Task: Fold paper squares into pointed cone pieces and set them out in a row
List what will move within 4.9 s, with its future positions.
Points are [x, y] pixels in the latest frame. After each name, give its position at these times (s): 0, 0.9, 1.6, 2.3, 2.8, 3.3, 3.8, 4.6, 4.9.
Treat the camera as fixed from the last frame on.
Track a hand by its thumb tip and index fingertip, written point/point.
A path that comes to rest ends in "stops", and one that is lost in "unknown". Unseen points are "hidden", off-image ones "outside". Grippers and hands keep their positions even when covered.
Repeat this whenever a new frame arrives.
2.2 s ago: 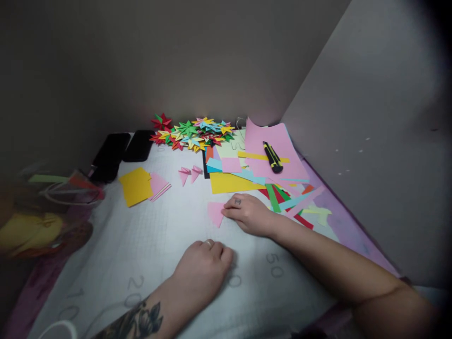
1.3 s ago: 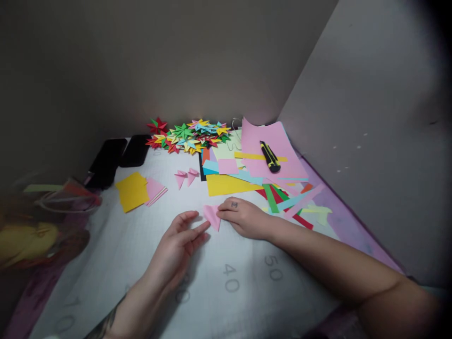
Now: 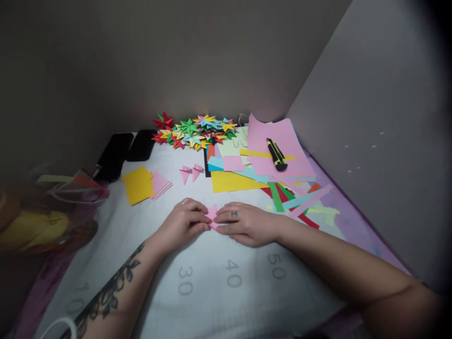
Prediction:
left hand: [210, 225]/[214, 224] [203, 212]/[205, 217] [205, 210]/[205, 215] stops
right hand: [230, 235]/[216, 234] [229, 236]/[216, 232] [229, 237]/[212, 230] [229, 237]/[216, 232] [228, 240]/[213, 231] [228, 239]/[214, 231] [230, 239]/[215, 232] [228, 240]/[216, 232] [226, 244]/[216, 233]

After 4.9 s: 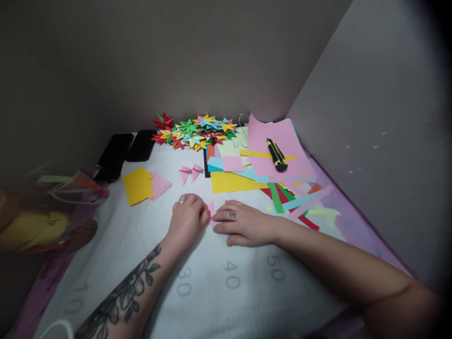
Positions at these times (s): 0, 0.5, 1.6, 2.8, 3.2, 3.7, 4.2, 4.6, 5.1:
left hand: [206, 211]/[205, 213] [205, 209]/[201, 208] [201, 213]/[198, 199] [196, 207]/[197, 191] [206, 212]/[203, 193] [205, 213]/[201, 193] [202, 210]/[202, 198] [201, 211]/[203, 213] [207, 212]/[204, 213]
right hand: [225, 244]/[215, 233] [226, 243]/[215, 236] [226, 248]/[217, 242] [226, 249]/[219, 243] [226, 249]/[220, 243] [228, 250]/[219, 237] [227, 251]/[220, 241] [227, 230]/[227, 226] [221, 213]/[226, 219]

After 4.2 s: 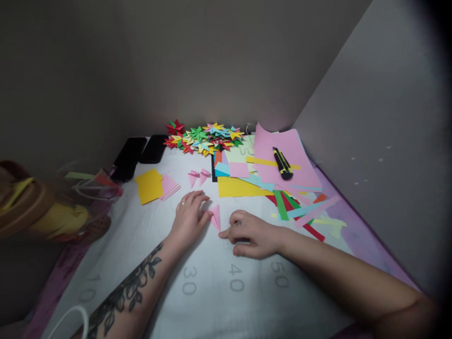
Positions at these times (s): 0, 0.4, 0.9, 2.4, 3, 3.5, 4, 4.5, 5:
left hand: [209, 212]/[209, 201] [208, 213]/[210, 215] [214, 214]/[211, 215] [209, 220]/[215, 220] [209, 223]/[217, 224] [212, 221]/[215, 220] [216, 222]/[217, 220] [218, 219]/[213, 213] [220, 220]/[216, 215]
right hand: [233, 253]/[225, 243] [233, 232]/[233, 229] [227, 215]/[232, 222] [232, 218]/[229, 218] [231, 220]/[227, 220] [229, 224]/[227, 226] [228, 223]/[229, 224] [226, 222]/[225, 222] [228, 219]/[229, 221]

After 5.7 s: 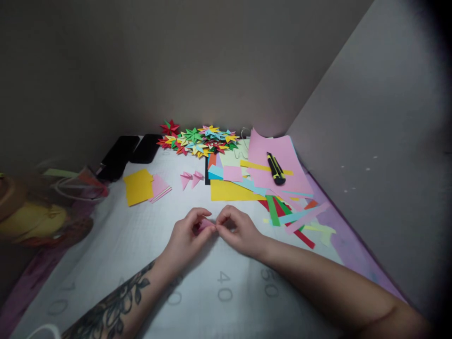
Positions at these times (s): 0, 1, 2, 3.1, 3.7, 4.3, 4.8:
pink folded paper piece: [206, 224] [205, 218] [215, 222] [219, 225] [221, 218] stops
left hand: [212, 227]/[209, 216] [208, 220]/[199, 206] [211, 226]/[211, 217] [212, 228]/[214, 213] [208, 226]/[213, 223] [208, 226]/[214, 223] [211, 223]/[206, 225]

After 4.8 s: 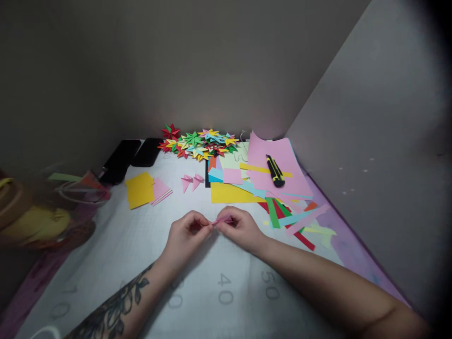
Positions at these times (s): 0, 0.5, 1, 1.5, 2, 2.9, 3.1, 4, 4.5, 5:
pink folded paper piece: [222, 219] [224, 222] [224, 223] [218, 216] [221, 213] [216, 225] [214, 223] [217, 221] [218, 220] [217, 217]
left hand: [211, 225]/[206, 227] [213, 224]/[209, 222] [214, 229]/[212, 227] [208, 217]/[201, 215] [215, 224]/[208, 219] [208, 228]/[217, 222] [204, 228]/[214, 218] [209, 227]/[215, 217] [209, 227]/[212, 223] [209, 226]/[211, 225]
right hand: [218, 225]/[217, 225] [217, 224]/[217, 226] [220, 226]/[219, 228] [218, 220]/[220, 216] [217, 219]/[221, 222] [220, 217]/[224, 212] [222, 214]/[222, 213] [221, 221]/[220, 221] stops

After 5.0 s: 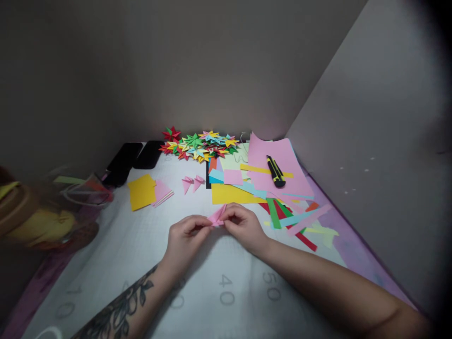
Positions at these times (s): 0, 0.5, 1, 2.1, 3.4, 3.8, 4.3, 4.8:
pink folded paper piece: [218, 218] [217, 216] [217, 221] [211, 224] [211, 217] [217, 220] [221, 228] [217, 220]
left hand: [209, 226]/[212, 226] [210, 225]/[206, 230] [219, 231]/[210, 217] [214, 225]/[209, 221] [206, 217]/[209, 212] [208, 223]/[214, 218] [211, 226]/[214, 227] [208, 222]/[210, 220]
right hand: [225, 221]/[221, 222] [222, 221]/[224, 223] [220, 221]/[227, 216] [219, 222]/[226, 217] [223, 223]/[216, 215] [226, 219]/[219, 209] [223, 215]/[220, 222] [221, 212]/[215, 217]

